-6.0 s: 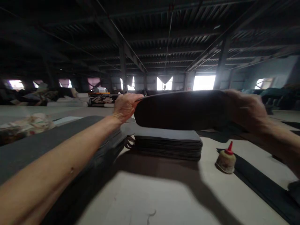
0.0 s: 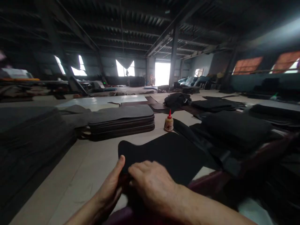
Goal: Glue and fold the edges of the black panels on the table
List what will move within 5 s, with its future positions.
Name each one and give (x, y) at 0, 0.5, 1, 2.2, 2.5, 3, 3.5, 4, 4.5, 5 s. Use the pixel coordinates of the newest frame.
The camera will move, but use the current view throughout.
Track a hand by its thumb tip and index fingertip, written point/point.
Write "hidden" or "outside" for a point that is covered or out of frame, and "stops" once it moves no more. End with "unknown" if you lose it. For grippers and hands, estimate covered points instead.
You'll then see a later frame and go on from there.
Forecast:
black rounded panel: (162, 161) (138, 167) (136, 164) stops
glue bottle with red nozzle: (169, 123) (169, 123) (169, 123) (168, 122) (144, 138) (109, 167) (96, 173) (100, 150) (108, 137) (108, 138)
left hand: (128, 157)/(138, 163) (109, 160)/(109, 158) (99, 162)/(93, 155) (147, 189)/(145, 165) (147, 188)/(144, 165) (147, 190)/(144, 162) (146, 189)/(144, 166) (145, 187)/(144, 166) (144, 188)/(143, 164) (148, 190)/(145, 165)
right hand: (134, 186)/(134, 181) (167, 153)/(167, 149) (164, 157)/(162, 151) (165, 125)/(170, 121) (145, 144)/(145, 134) (108, 169)/(110, 157) (96, 177)/(98, 166) (101, 153)/(100, 147) (111, 137)/(109, 133) unknown

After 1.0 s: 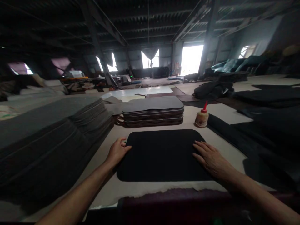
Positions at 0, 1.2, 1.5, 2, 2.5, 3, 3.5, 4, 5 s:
glue bottle with red nozzle: (202, 118) (200, 116) (172, 130) (141, 153) (131, 156) (133, 136) (138, 126) (138, 126) (136, 127)
left hand: (131, 146)/(126, 139) (177, 182)/(173, 158) (179, 182)/(173, 158) (177, 183)/(173, 155) (176, 182)/(172, 159) (177, 181)/(172, 158) (176, 182)/(172, 157) (178, 184)/(173, 158) (176, 182)/(171, 158)
right hand: (194, 154)/(190, 147) (196, 119)/(202, 115) (175, 137)/(173, 127) (141, 155)/(141, 144) (132, 159)/(133, 150) (134, 138)/(132, 134) (141, 126)/(139, 122) unknown

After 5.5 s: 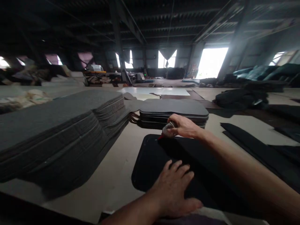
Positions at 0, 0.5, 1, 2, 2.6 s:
glue bottle with red nozzle: (168, 130) (204, 136) (249, 142) outside (215, 189)
left hand: (209, 209)/(196, 174) (203, 205)/(196, 175) (200, 203)/(195, 174) (202, 203)/(196, 174) (134, 175)/(141, 176)

